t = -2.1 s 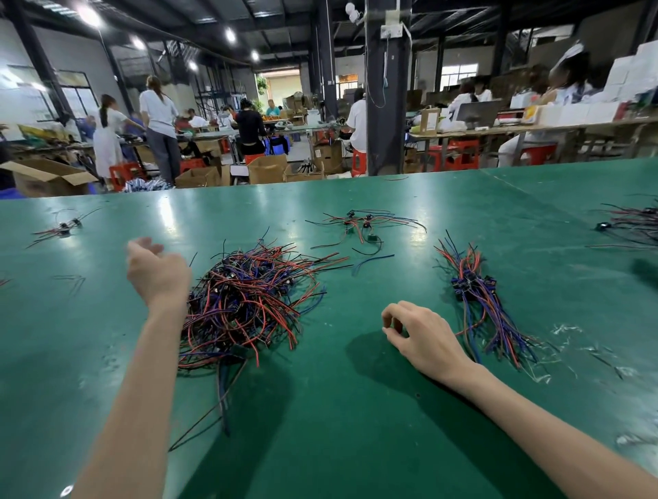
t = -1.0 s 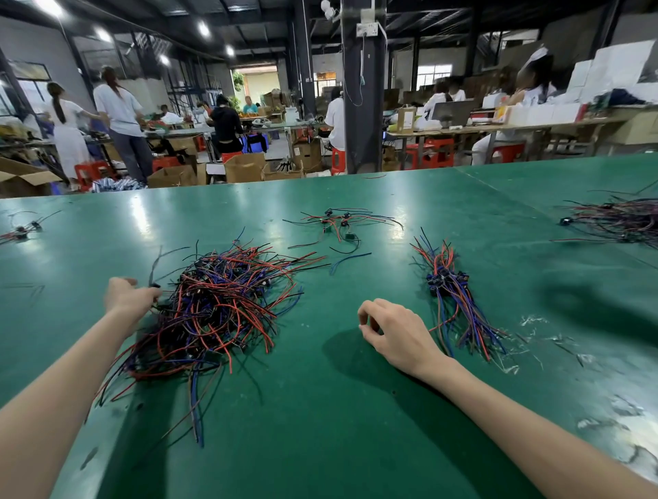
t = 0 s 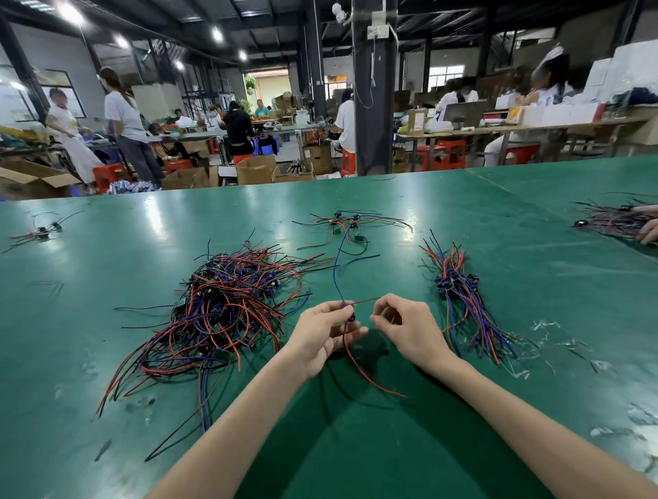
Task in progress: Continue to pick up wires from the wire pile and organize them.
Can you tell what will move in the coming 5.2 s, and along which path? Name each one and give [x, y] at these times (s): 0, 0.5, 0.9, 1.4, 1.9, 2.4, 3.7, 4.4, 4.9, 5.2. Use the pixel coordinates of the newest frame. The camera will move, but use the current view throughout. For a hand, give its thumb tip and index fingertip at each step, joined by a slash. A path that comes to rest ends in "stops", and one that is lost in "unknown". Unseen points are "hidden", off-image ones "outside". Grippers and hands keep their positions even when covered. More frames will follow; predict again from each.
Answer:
black connector with red, blue and black wires: [350, 317] [367, 326] [363, 323] [361, 325] [364, 333] [370, 343] [371, 347] stops
left hand: [352, 311]/[356, 309] [367, 322]/[377, 323] [359, 310]/[362, 310] [358, 306]/[357, 304] [359, 311]/[360, 305] [328, 292]/[332, 296] [316, 287]/[310, 292] [301, 277]/[301, 291] [298, 276]/[303, 287] [297, 279]/[305, 285]
right hand: [372, 318]/[375, 319] [371, 312]/[362, 303] [362, 308]/[354, 309] [358, 318]/[355, 323] [357, 322]/[351, 332] [360, 334]/[359, 347] [361, 341]/[362, 352] stops

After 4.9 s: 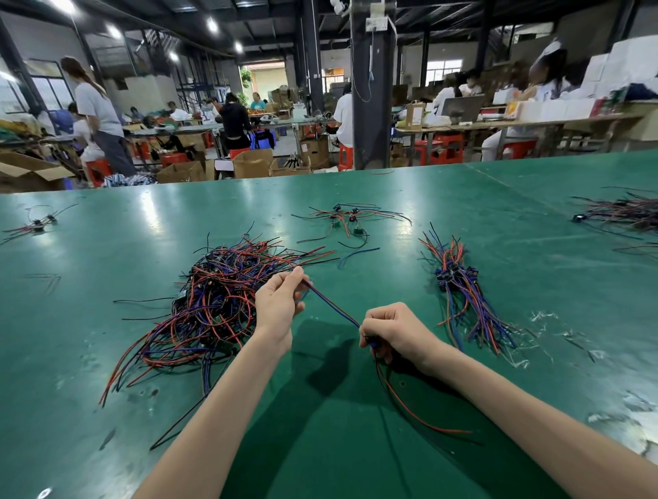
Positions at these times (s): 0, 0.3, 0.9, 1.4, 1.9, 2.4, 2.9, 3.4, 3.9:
left hand: [300, 268]/[305, 279] [299, 271]/[307, 276] [302, 278]/[312, 279] [304, 282]/[311, 282] [299, 279]/[301, 284] [302, 279]/[308, 281] [297, 284]/[288, 278] [297, 279]/[283, 267] [300, 270]/[286, 269]

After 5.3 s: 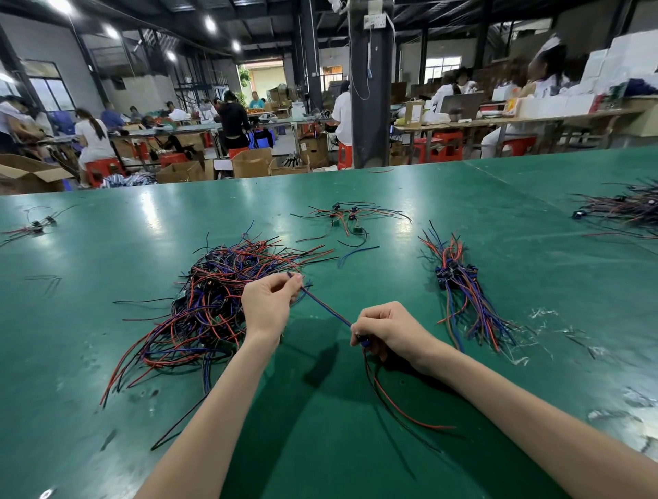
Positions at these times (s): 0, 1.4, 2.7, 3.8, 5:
black connector with red, blue and black wires: [364, 341] [383, 303] [375, 291] [401, 276] [372, 291]
left hand: [300, 275]/[303, 283] [373, 309]/[376, 321] [382, 316]/[388, 321] [423, 336]/[417, 360] [376, 317]/[390, 319]
right hand: [352, 332]/[353, 344] [378, 288]/[371, 300] [369, 306]/[367, 282] [393, 291]/[394, 275] [367, 307]/[366, 280]

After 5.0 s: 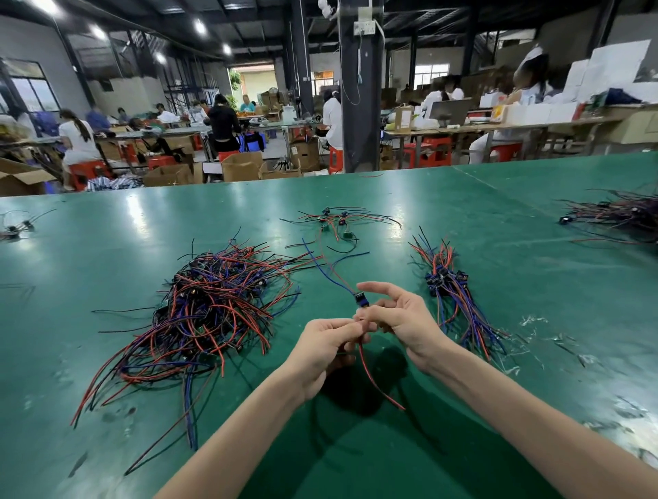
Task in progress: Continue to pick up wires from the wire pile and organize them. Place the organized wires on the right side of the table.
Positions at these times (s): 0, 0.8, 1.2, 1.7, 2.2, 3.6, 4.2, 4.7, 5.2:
black connector with red, blue and black wires: [362, 300] [367, 298] [378, 296] [411, 255] [452, 273] hidden hidden hidden hidden
black connector with red, blue and black wires: hidden hidden hidden hidden hidden [264, 260] [329, 324] [336, 336] [322, 279]
left hand: [366, 327]/[380, 330] [378, 331]/[381, 343] [404, 352]/[411, 358] [412, 354]/[422, 355] [400, 346]/[411, 352] [258, 269]/[258, 267] [325, 302]/[334, 299] [323, 327]/[322, 325] [301, 288]/[306, 290]
right hand: [356, 317]/[356, 289] [364, 313]/[368, 289] [374, 310]/[380, 288] [403, 268]/[415, 255] [457, 273]/[465, 264] [390, 321]/[372, 304] [394, 316]/[377, 303] [396, 316]/[377, 305] [403, 300]/[388, 295]

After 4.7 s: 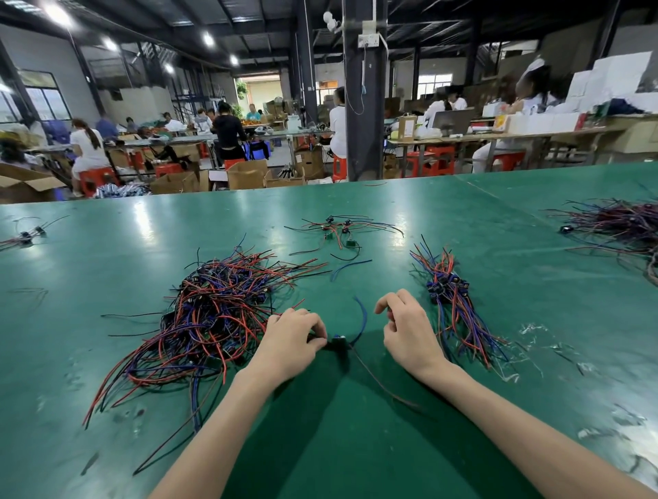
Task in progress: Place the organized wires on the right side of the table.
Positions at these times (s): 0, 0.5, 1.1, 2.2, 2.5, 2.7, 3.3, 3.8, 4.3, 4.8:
black connector with red, blue and black wires: [338, 343] [325, 287] [327, 276] [358, 342] [355, 342] [353, 340] [355, 348] stops
left hand: [326, 333]/[325, 331] [305, 295]/[309, 297] [326, 308]/[331, 277] [351, 319]/[353, 314] [345, 313]/[345, 311] [341, 311]/[341, 309] [352, 316]/[353, 315] [353, 314]/[348, 320] stops
right hand: [398, 324]/[379, 312] [404, 307]/[389, 303] [386, 319]/[386, 300] [343, 335]/[351, 332] [343, 335]/[341, 337] [352, 338]/[338, 335] [350, 343]/[345, 340] [349, 341]/[344, 337] [344, 345]/[341, 342] [345, 342]/[339, 341]

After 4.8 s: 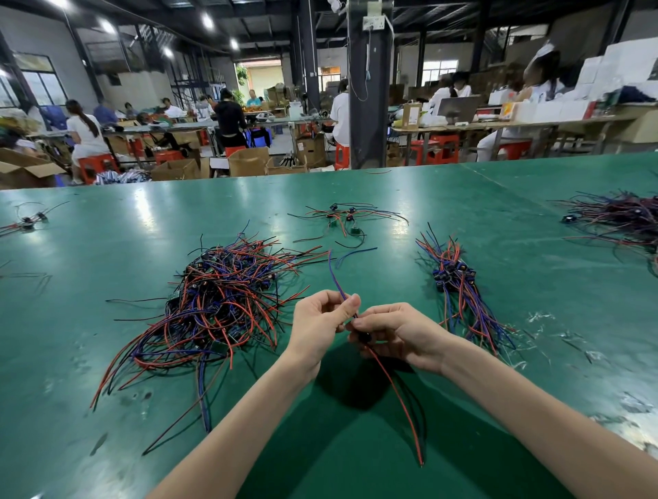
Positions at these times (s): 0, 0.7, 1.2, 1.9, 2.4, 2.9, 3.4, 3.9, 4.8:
left hand: [358, 297]/[356, 308] [359, 298]/[357, 308] [361, 299]/[359, 308] [300, 273]/[298, 284] [295, 263]/[292, 279] [361, 306]/[361, 309] [307, 278]/[306, 281] [282, 267]/[293, 271] [290, 273]/[301, 274]
right hand: [352, 328]/[346, 326] [351, 323]/[353, 327] [356, 324]/[357, 327] [351, 339]/[360, 344] [348, 340]/[358, 345] [352, 319]/[358, 328] [343, 328]/[354, 337] [343, 327]/[351, 334] [345, 331]/[355, 338]

